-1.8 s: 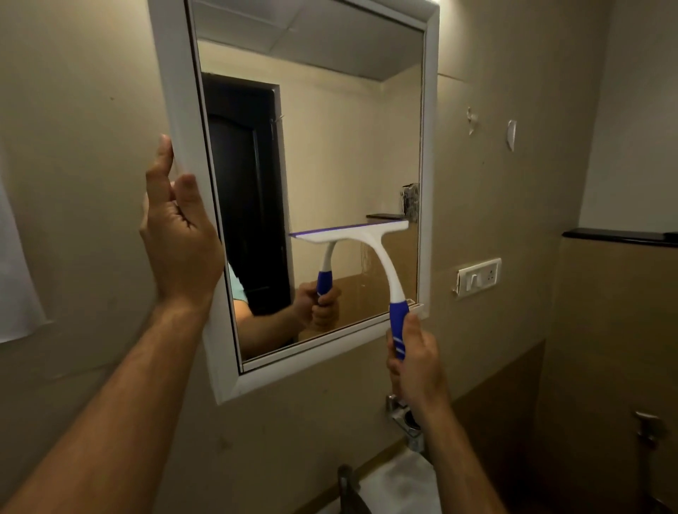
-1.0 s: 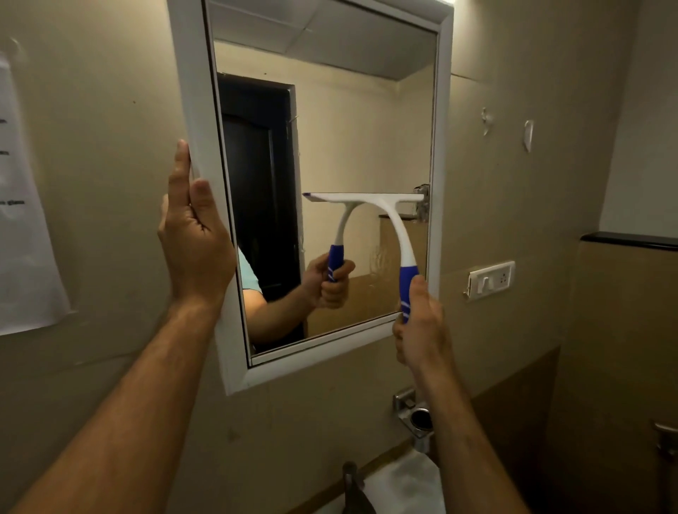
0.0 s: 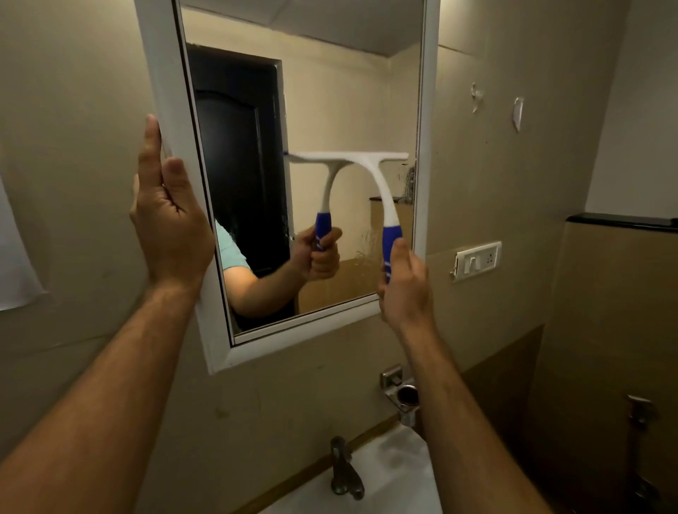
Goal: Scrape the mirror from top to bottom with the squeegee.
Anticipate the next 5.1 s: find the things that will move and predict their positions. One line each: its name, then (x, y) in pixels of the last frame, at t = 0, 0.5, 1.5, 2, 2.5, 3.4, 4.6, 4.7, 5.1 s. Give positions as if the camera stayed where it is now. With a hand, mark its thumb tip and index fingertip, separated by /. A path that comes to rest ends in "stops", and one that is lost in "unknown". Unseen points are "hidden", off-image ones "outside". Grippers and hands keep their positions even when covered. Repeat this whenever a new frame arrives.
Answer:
white squeegee with blue handle: (387, 201) (400, 193) (405, 217) (402, 234) (395, 271) (399, 244) (398, 291) (400, 292) (400, 297)
left hand: (169, 160)/(143, 122) (164, 159)/(143, 124) (147, 166)/(122, 123) (189, 174)/(179, 141) (181, 188)/(163, 154) (196, 225)/(171, 194) (198, 266)/(168, 236) (196, 265)/(168, 235) (190, 264)/(190, 255)
right hand: (397, 237)/(377, 247) (412, 226)/(392, 244) (418, 247)/(395, 267) (417, 265)/(393, 281) (408, 305)/(389, 321) (413, 277)/(396, 275) (410, 323)/(391, 342) stops

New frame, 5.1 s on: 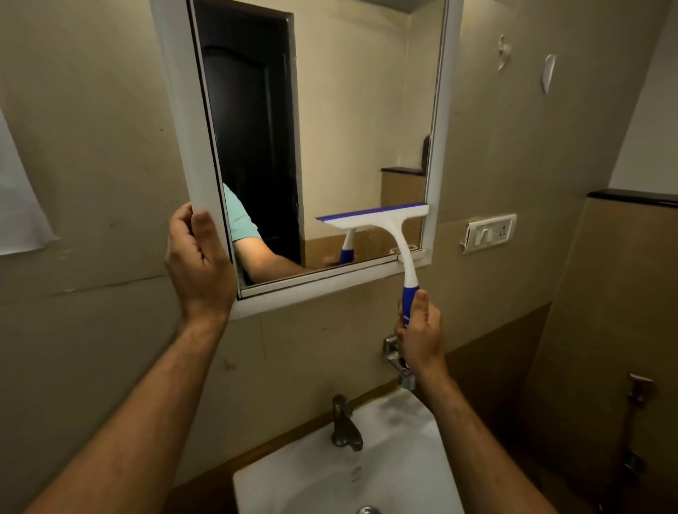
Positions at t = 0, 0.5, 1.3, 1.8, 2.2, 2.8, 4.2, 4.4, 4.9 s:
white squeegee with blue handle: (408, 260) (404, 281) (414, 265) (413, 292) (408, 301) (383, 307) (339, 255) (336, 304) (404, 251)
left hand: (196, 214)/(196, 207) (198, 213)/(199, 213) (198, 226)/(201, 225) (200, 225)/(206, 228) (200, 223)/(206, 228) (179, 198)/(214, 199) (181, 197)/(205, 214) (183, 197)/(205, 217) (177, 203)/(196, 216)
right hand: (418, 289)/(399, 307) (418, 311)/(401, 330) (430, 291)/(408, 312) (430, 318)/(412, 339) (424, 327)/(409, 348) (399, 337)/(385, 358) (353, 291)/(336, 312) (350, 338)/(337, 361) (418, 280)/(396, 302)

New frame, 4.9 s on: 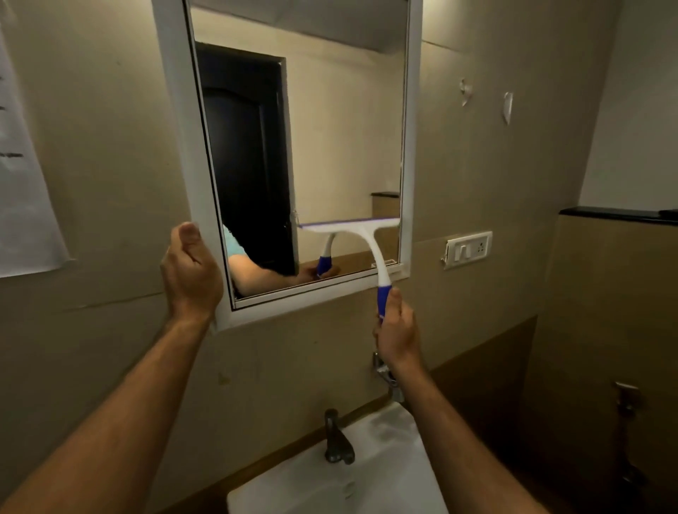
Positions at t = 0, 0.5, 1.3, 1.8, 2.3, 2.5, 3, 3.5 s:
white squeegee with blue handle: (379, 263) (392, 242) (375, 67) (309, 99) (308, 97) (305, 97) (307, 135) (297, 44)
left hand: (181, 226)/(196, 236) (179, 182)/(186, 191) (154, 66)/(181, 100) (158, 72)/(179, 105) stops
right hand: (392, 288)/(375, 309) (407, 263)/(390, 284) (388, 99)/(362, 129) (326, 127)/(301, 152) (328, 130)/(306, 153) (324, 130)/(304, 155) (328, 168)/(313, 192) (315, 73)/(291, 104)

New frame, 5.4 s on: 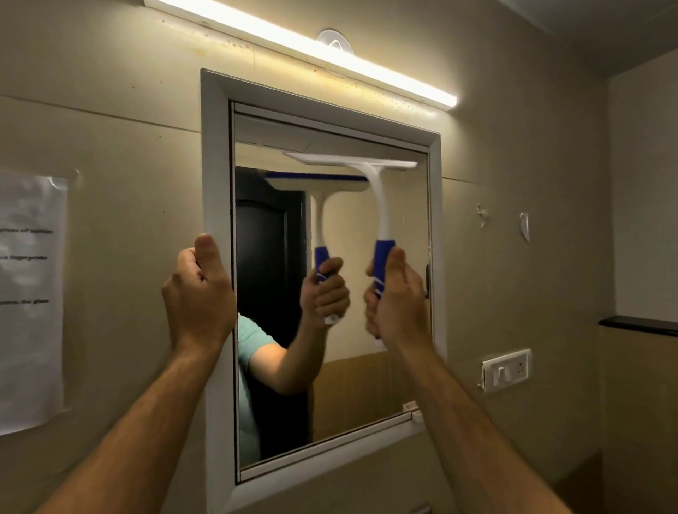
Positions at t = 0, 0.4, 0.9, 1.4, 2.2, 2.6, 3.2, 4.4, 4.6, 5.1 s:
white squeegee with blue handle: (383, 215) (332, 287) (331, 313) (334, 330) (338, 322) (342, 364) (336, 379) (340, 481) (344, 496) (364, 480)
left hand: (207, 228)/(215, 258) (197, 237)/(215, 264) (196, 237)/(215, 267) (199, 264)/(217, 287) (195, 295)/(219, 317) (194, 301)/(221, 319) (192, 333)/(214, 351) (192, 340)/(214, 364) (189, 343)/(213, 362) (188, 346)/(219, 356)
right hand: (394, 249)/(365, 270) (339, 325)/(311, 340) (345, 364)/(339, 338) (343, 385)/(345, 341) (342, 357)/(350, 315) (343, 398)/(349, 358) (335, 403)/(340, 384) outside/(336, 481) outside/(341, 483) (364, 509)/(362, 460)

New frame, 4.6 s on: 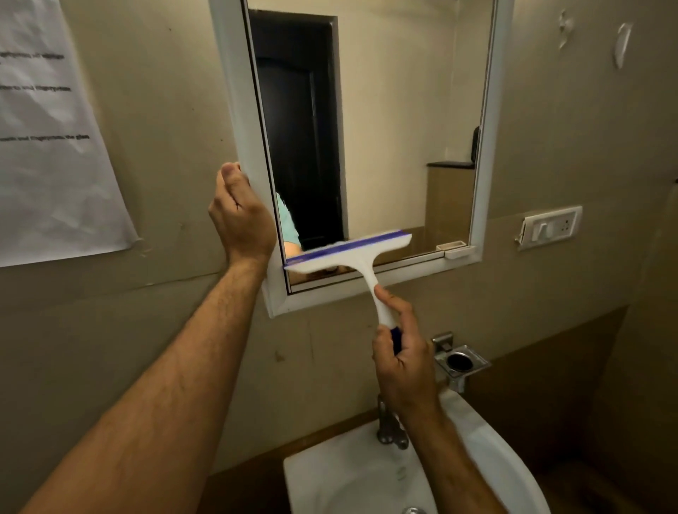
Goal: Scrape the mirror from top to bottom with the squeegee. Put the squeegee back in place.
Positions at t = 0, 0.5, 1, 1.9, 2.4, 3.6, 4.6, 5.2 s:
white squeegee with blue handle: (379, 298) (398, 287) (435, 277) (466, 165) (431, 35) (371, 83) (170, 315) outside
left hand: (227, 172)/(252, 187) (226, 173)/(257, 181) (220, 161)/(243, 163) (218, 112)/(240, 139) (208, 68)/(240, 119) (213, 82)/(243, 124) outside/(9, 303) outside
right hand: (380, 323)/(377, 286) (397, 309)/(396, 270) (437, 295)/(433, 260) (468, 174)/(467, 139) (435, 36)/(434, 1) (370, 95)/(370, 50) (168, 352)/(185, 317) outside

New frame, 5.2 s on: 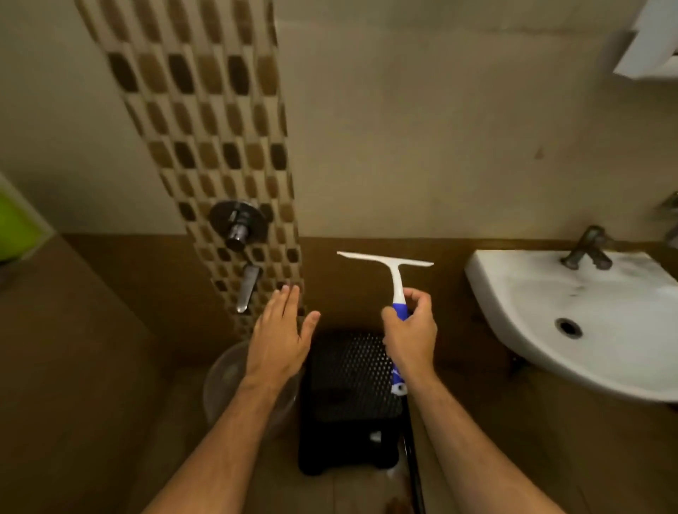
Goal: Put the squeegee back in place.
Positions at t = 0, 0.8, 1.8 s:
white squeegee with blue handle: (398, 295) (375, 340) (365, 346)
left hand: (314, 311)/(294, 285) (325, 351)/(306, 337) (330, 342)/(315, 327)
right hand: (385, 309)/(399, 291) (371, 349)/(377, 342) (364, 335)/(379, 321)

